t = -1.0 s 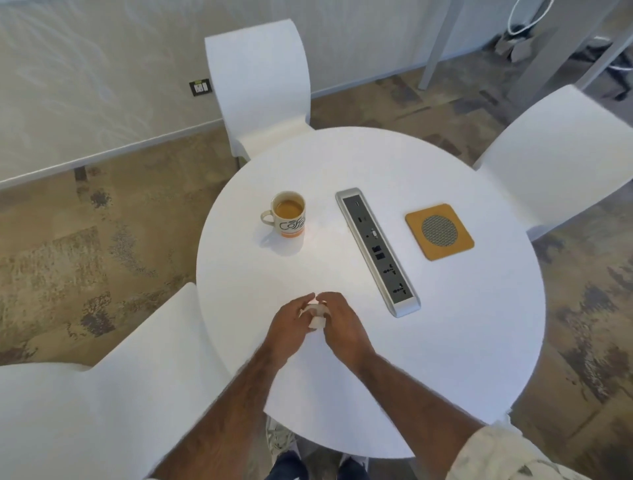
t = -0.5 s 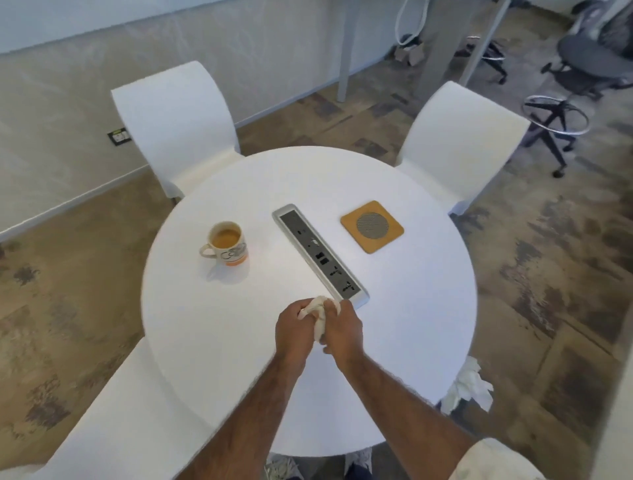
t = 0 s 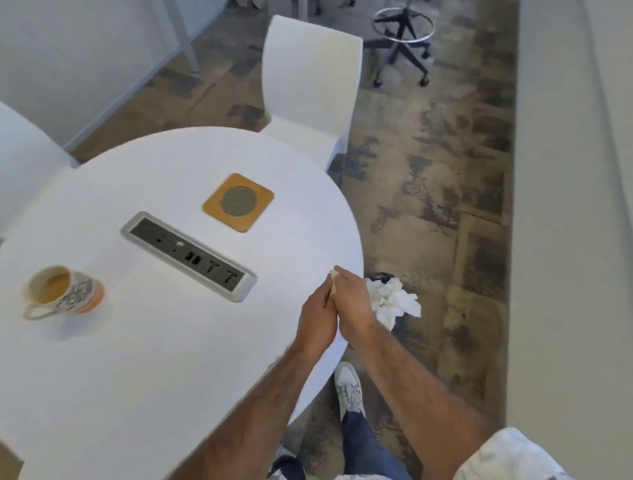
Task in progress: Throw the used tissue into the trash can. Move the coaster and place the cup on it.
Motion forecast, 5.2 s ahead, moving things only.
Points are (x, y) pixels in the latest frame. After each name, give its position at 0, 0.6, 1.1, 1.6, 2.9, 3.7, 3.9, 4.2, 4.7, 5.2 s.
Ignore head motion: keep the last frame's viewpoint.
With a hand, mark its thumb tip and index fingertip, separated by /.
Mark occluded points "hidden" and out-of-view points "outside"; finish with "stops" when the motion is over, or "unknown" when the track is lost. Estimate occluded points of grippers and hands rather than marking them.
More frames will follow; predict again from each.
crumpled white tissue: (333, 283) (404, 295) (389, 286) (398, 270) hidden hidden hidden hidden hidden hidden
square wooden coaster with mesh center: (238, 202) (238, 202) (238, 202) (238, 202) (234, 201) (168, 275) (135, 308) (122, 323) stops
left hand: (323, 288)/(329, 282) (398, 296)/(402, 295) (381, 272)/(376, 284) (387, 251)/(393, 265) (225, 220)/(223, 223) (149, 309)/(136, 299) (118, 344)/(103, 333) (102, 359)/(93, 345) (64, 340)/(48, 338) (28, 314)/(32, 315)
right hand: (336, 279)/(330, 274) (405, 292)/(406, 292) (401, 290)/(399, 286) (414, 273)/(409, 274) (251, 199)/(262, 196) (196, 271)/(195, 262) (167, 298)/(167, 288) (161, 308)/(161, 299) (133, 296)/(136, 279) (72, 306)/(58, 274)

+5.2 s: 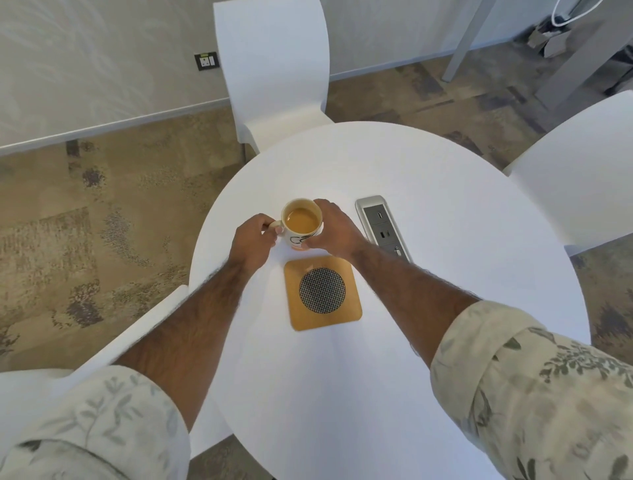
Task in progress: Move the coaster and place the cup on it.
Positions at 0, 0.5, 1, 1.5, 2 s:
patterned coffee cup: (302, 224) (307, 229) (324, 266) (329, 279) (328, 279)
left hand: (277, 228)/(276, 231) (283, 233)/(281, 238) (300, 270)/(295, 277) (303, 283)/(300, 290) (302, 284)/(303, 287)
right hand: (305, 247)/(311, 211) (306, 252)/(315, 217) (321, 292)/(330, 250) (324, 306)/(334, 264) (324, 303)/(337, 258)

